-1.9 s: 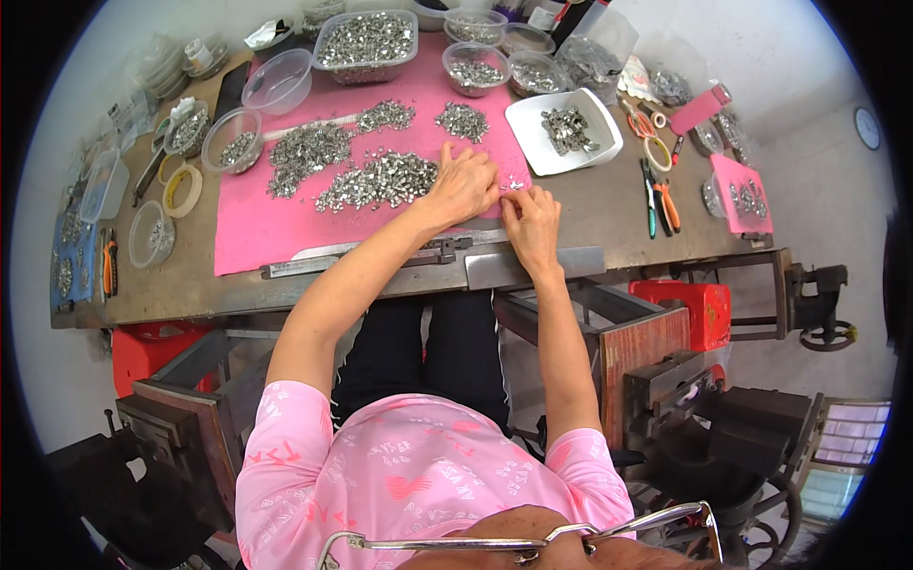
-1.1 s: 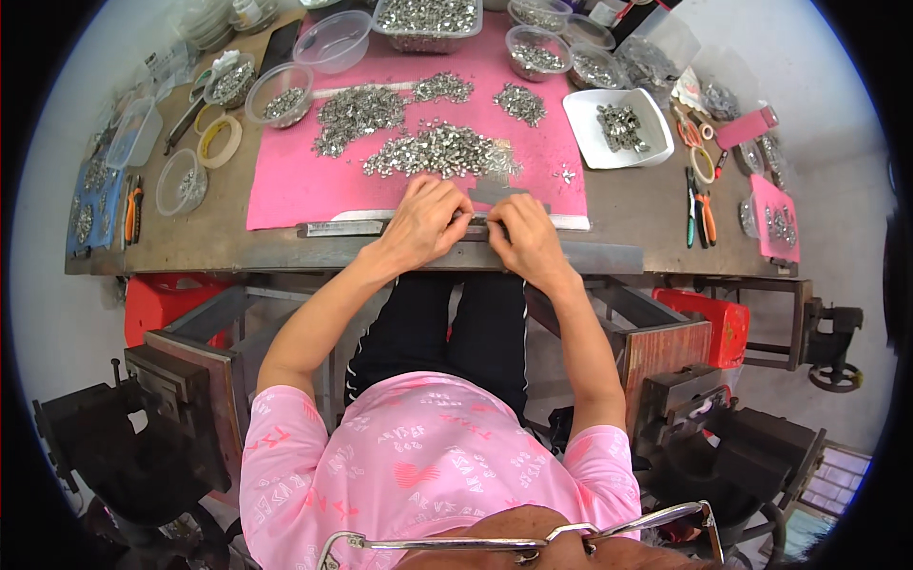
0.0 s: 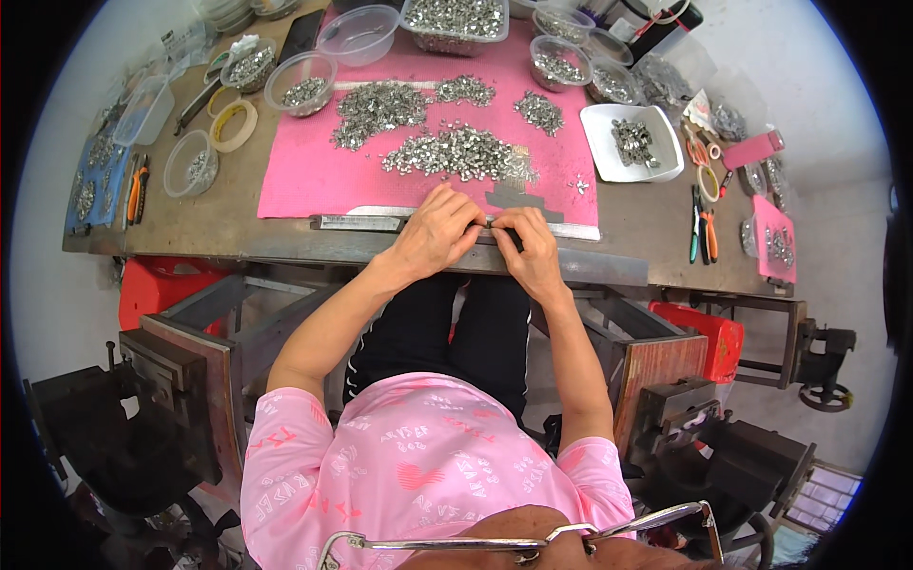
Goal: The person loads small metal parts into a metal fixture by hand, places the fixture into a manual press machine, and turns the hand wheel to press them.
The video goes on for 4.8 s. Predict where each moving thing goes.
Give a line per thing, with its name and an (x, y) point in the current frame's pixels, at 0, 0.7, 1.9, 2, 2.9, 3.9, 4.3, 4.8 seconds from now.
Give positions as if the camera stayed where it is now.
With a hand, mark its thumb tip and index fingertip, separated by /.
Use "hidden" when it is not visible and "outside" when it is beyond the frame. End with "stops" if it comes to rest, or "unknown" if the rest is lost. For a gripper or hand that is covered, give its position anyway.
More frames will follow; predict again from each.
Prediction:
left hand: (476, 230)/(475, 221) (482, 229)/(482, 222) (480, 221)/(481, 214) (478, 220)/(481, 212) (429, 202)/(401, 160) (426, 222)/(419, 183) (400, 185)/(396, 181) (410, 183)/(409, 179)
right hand: (498, 231)/(501, 224) (499, 229)/(501, 220) (562, 197)/(566, 194) (539, 213)/(542, 211) (506, 227)/(510, 219) (457, 193)/(457, 186) (444, 182)/(446, 179) (446, 185)/(445, 179)

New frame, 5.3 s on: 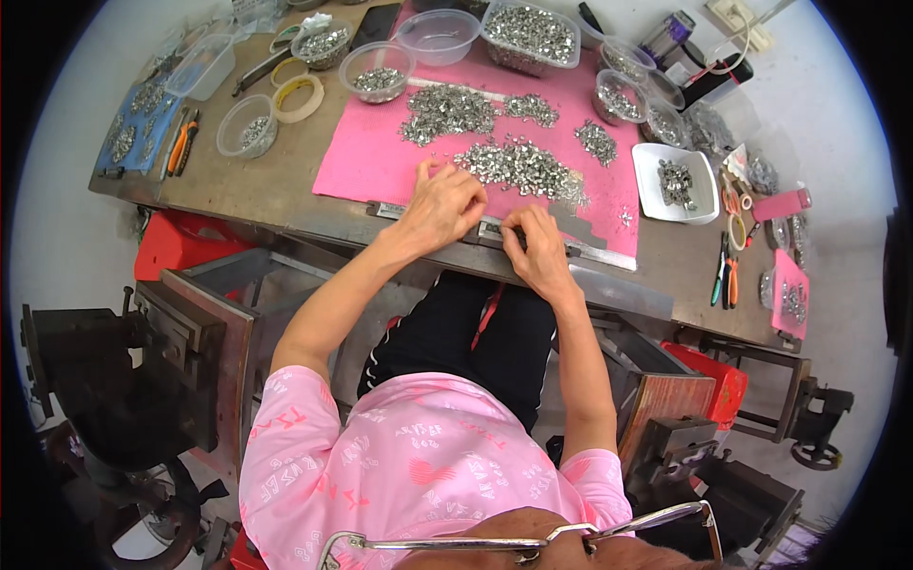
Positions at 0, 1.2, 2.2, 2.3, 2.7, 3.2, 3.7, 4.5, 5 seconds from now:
left hand: (477, 204)/(475, 200) (449, 198)/(449, 187) (457, 191)/(455, 187) (459, 192)/(456, 188) (452, 191)/(450, 187) (473, 213)/(473, 209) (498, 233)/(499, 227) (497, 234)/(498, 226) (447, 186)/(445, 181)
right hand: (507, 232)/(509, 225) (495, 198)/(494, 188) (510, 235)/(511, 230) (510, 234)/(511, 229) (471, 191)/(472, 187) (508, 205)/(510, 202) (516, 240)/(520, 234) (517, 234)/(521, 225) (484, 193)/(488, 190)

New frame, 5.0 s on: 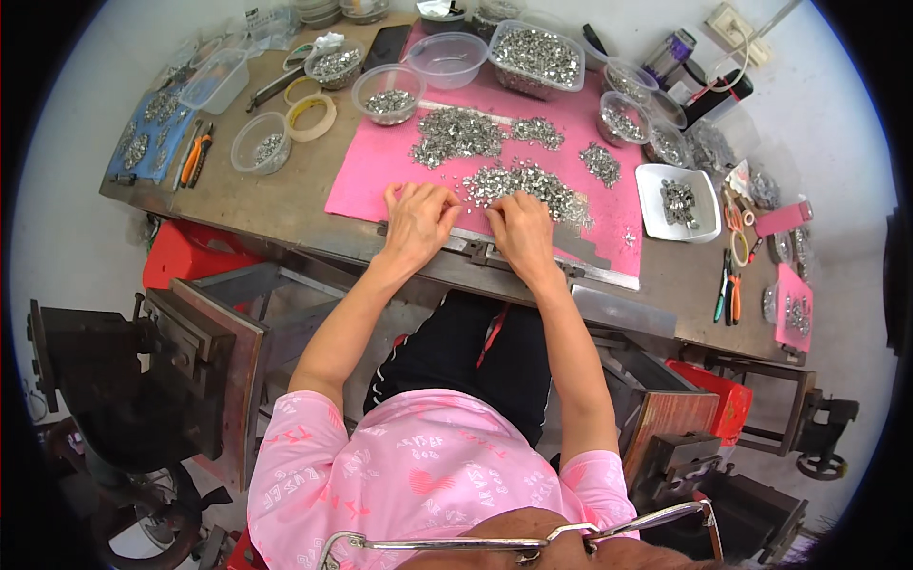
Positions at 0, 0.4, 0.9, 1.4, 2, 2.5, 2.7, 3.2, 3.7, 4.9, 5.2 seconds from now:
left hand: (456, 208)/(454, 203) (468, 209)/(468, 203) (454, 211)/(453, 208) (464, 216)/(462, 212) (514, 259)/(514, 252) (457, 198)/(458, 192) (461, 198)/(460, 193) (465, 199)/(463, 195) (525, 258)/(524, 253) (483, 274)/(473, 257) (485, 270)/(475, 256)
right hand: (491, 215)/(496, 212) (489, 207)/(492, 204) (492, 210)/(495, 209) (487, 204)/(490, 203) (530, 263)/(535, 255) (506, 226)/(506, 220) (474, 209)/(481, 205) (498, 209)/(502, 207) (541, 263)/(548, 258) (547, 288)/(566, 274) (550, 288)/(568, 272)

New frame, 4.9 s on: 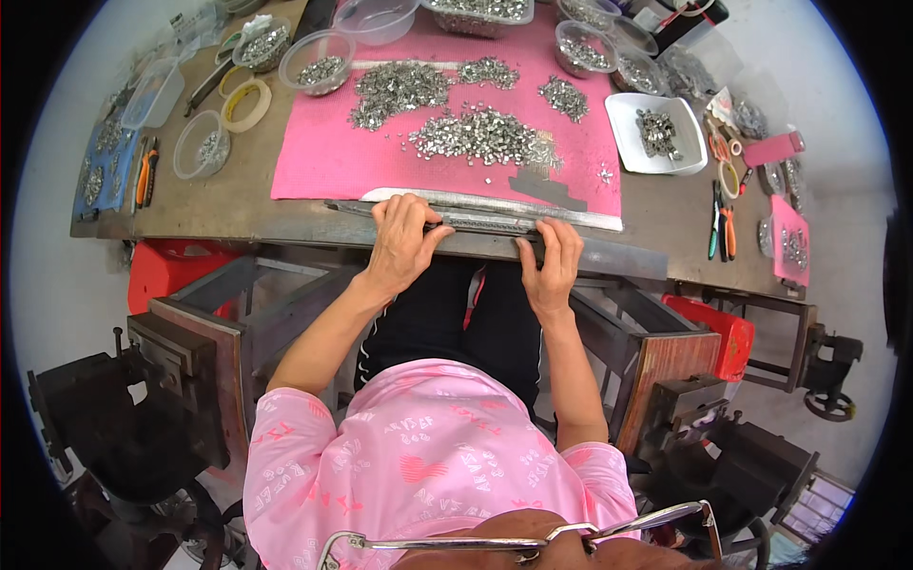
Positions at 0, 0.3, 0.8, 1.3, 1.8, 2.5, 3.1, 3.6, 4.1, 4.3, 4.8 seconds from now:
left hand: (449, 233)/(434, 217) (449, 229)/(436, 216) (478, 192)/(475, 149) (450, 179)/(455, 171) (459, 175)/(461, 165) (457, 179)/(456, 173) (448, 208)/(449, 199) (462, 200)/(456, 186) (450, 188)/(450, 181) (448, 178)/(449, 174) (456, 172)/(456, 166)
right hand: (521, 239)/(539, 222) (524, 239)/(541, 220) (504, 182)/(506, 159) (515, 187)/(509, 177) (497, 179)/(492, 171) (500, 183)/(503, 178) (471, 203)/(472, 198) (490, 183)/(495, 178) (473, 206)/(476, 201) (475, 184)/(481, 179) (483, 183)/(487, 178)

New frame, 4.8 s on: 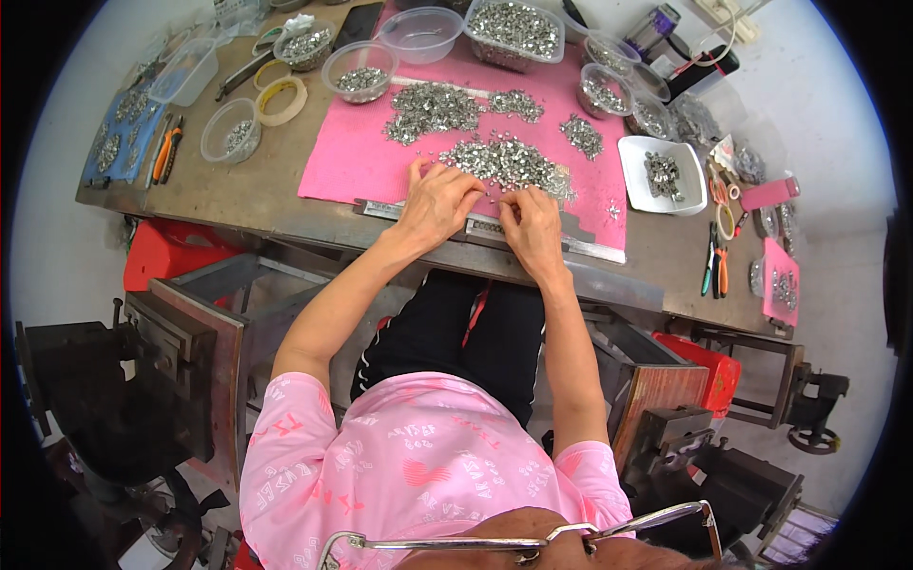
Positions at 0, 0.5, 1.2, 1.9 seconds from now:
left hand: (477, 194)/(478, 189) (484, 198)/(482, 194) (485, 201)/(483, 197) (483, 232)/(484, 223)
right hand: (501, 207)/(505, 203) (498, 216)/(500, 211) (516, 203)/(518, 196) (525, 205)/(524, 200)

